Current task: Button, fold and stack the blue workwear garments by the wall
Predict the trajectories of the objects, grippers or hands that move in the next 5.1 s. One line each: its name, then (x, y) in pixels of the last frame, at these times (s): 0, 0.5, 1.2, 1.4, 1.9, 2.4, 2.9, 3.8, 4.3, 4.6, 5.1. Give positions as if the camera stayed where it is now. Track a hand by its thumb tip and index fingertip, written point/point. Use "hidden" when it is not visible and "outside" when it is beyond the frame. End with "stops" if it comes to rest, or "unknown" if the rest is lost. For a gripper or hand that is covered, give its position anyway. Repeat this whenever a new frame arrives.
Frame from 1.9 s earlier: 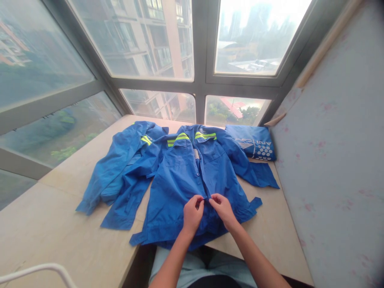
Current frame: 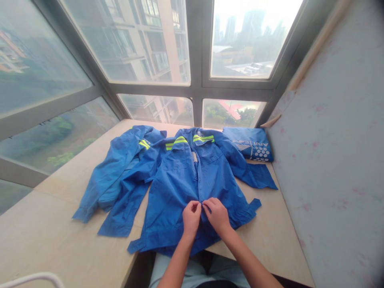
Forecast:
blue work shirt with yellow reflective stripes: (196, 184) (197, 184) (197, 191) stops
left hand: (200, 204)/(201, 205) (201, 203)/(200, 204) (196, 202)/(200, 201) (196, 190)/(199, 187) (196, 193)/(199, 186) (196, 191)/(198, 191) (199, 191)/(202, 190) stops
right hand: (205, 205)/(202, 206) (205, 203)/(203, 206) (204, 200)/(203, 200) (199, 194)/(199, 191) (204, 192)/(201, 190) (205, 191)/(202, 189) (204, 192)/(202, 190) (204, 195)/(199, 190) (203, 191)/(200, 190) stops

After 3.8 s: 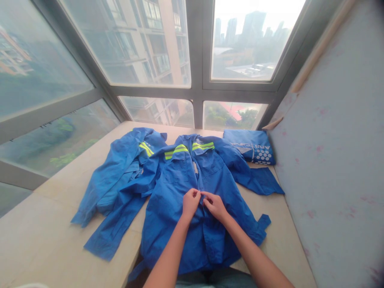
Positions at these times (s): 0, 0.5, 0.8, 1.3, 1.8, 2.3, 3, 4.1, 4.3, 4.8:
blue work shirt with yellow reflective stripes: (199, 197) (198, 196) (198, 196) (199, 196) (199, 196) (199, 197) (199, 197) (199, 198) (199, 200) (197, 206)
left hand: (199, 192)/(200, 195) (199, 193)/(201, 196) (197, 196)/(202, 192) (198, 194)/(202, 193) (201, 193)/(202, 195) (200, 193)/(201, 193) (200, 195)/(201, 194) (199, 194)/(199, 197) (199, 199)/(200, 202) (194, 183)/(194, 180)
right hand: (204, 200)/(199, 194) (203, 195)/(200, 194) (204, 195)/(200, 194) (205, 195)/(201, 193) (204, 195)/(202, 194) (204, 194)/(201, 195) (205, 193)/(202, 194) (204, 195)/(203, 198) (204, 199)/(202, 201) (197, 182)/(198, 178)

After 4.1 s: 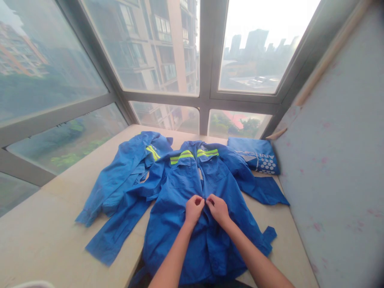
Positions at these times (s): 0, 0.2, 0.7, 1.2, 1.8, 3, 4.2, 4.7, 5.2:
left hand: (203, 199)/(204, 202) (203, 204)/(204, 207) (199, 188)/(199, 185) (192, 182)/(190, 182) (199, 185)/(199, 183) (196, 182)/(197, 181) (199, 185)/(197, 183) (198, 189)/(198, 187) (193, 173)/(191, 171)
right hand: (209, 201)/(207, 204) (208, 204)/(206, 206) (202, 187)/(203, 183) (208, 182)/(207, 181) (206, 185)/(205, 184) (201, 180)/(198, 180) (200, 184)/(199, 185) (200, 184)/(200, 189) (197, 169)/(200, 163)

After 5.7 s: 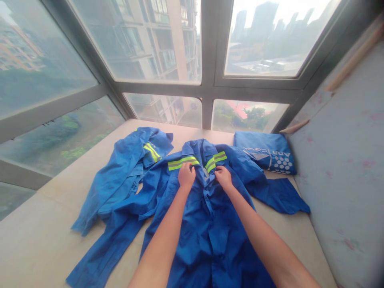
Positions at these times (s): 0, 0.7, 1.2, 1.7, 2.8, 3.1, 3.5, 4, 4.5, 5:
left hand: (193, 168)/(194, 164) (182, 183)/(187, 179) (197, 173)/(193, 172) (190, 157)/(192, 156) (202, 165)/(202, 165) (196, 163)/(196, 163) (197, 165)/(199, 164) (198, 164)/(199, 164) stops
right hand: (215, 172)/(215, 167) (211, 175)/(210, 174) (212, 163)/(211, 167) (210, 162)/(208, 163) (208, 164)/(208, 165) (201, 162)/(201, 164) (201, 163)/(198, 163) (203, 164)/(200, 164) stops

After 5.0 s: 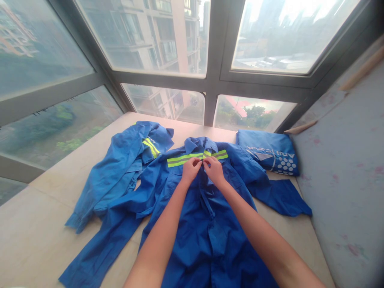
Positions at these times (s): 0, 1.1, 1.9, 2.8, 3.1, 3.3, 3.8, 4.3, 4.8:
blue work shirt with yellow reflective stripes: (206, 208) (205, 208) (205, 213) (204, 214) (205, 218) (205, 216) (202, 204) (204, 207) (204, 211)
left hand: (202, 162)/(202, 162) (200, 162)/(201, 164) (179, 197)/(179, 186) (191, 189)/(190, 179) (205, 215)/(205, 199) (206, 211)/(206, 195) (193, 213)/(194, 199) outside/(148, 267) (156, 268)/(152, 251)
right hand: (205, 163)/(202, 163) (204, 163)/(204, 165) (236, 203)/(230, 193) (230, 201)/(230, 190) (209, 222)/(207, 206) (210, 222)/(208, 205) (208, 202)/(207, 189) (282, 276)/(266, 255) (280, 274)/(266, 254)

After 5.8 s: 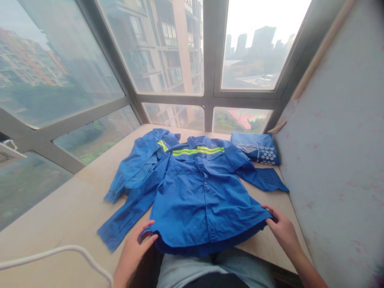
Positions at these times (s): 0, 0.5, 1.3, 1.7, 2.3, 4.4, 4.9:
blue work shirt with yellow reflective stripes: (205, 190) (205, 190) (205, 191) (204, 185) (203, 187) (189, 102) (200, 163)
left hand: (156, 235)/(154, 225) (149, 237)/(151, 234) (148, 242)/(151, 231) (130, 230)/(123, 214) (137, 232)/(141, 208) unknown
right hand: (265, 216)/(261, 207) (266, 220)/(262, 210) (267, 222)/(264, 213) (281, 212)/(275, 199) (272, 213)/(265, 201) (285, 13)/(277, 35) (290, 183)/(284, 176)

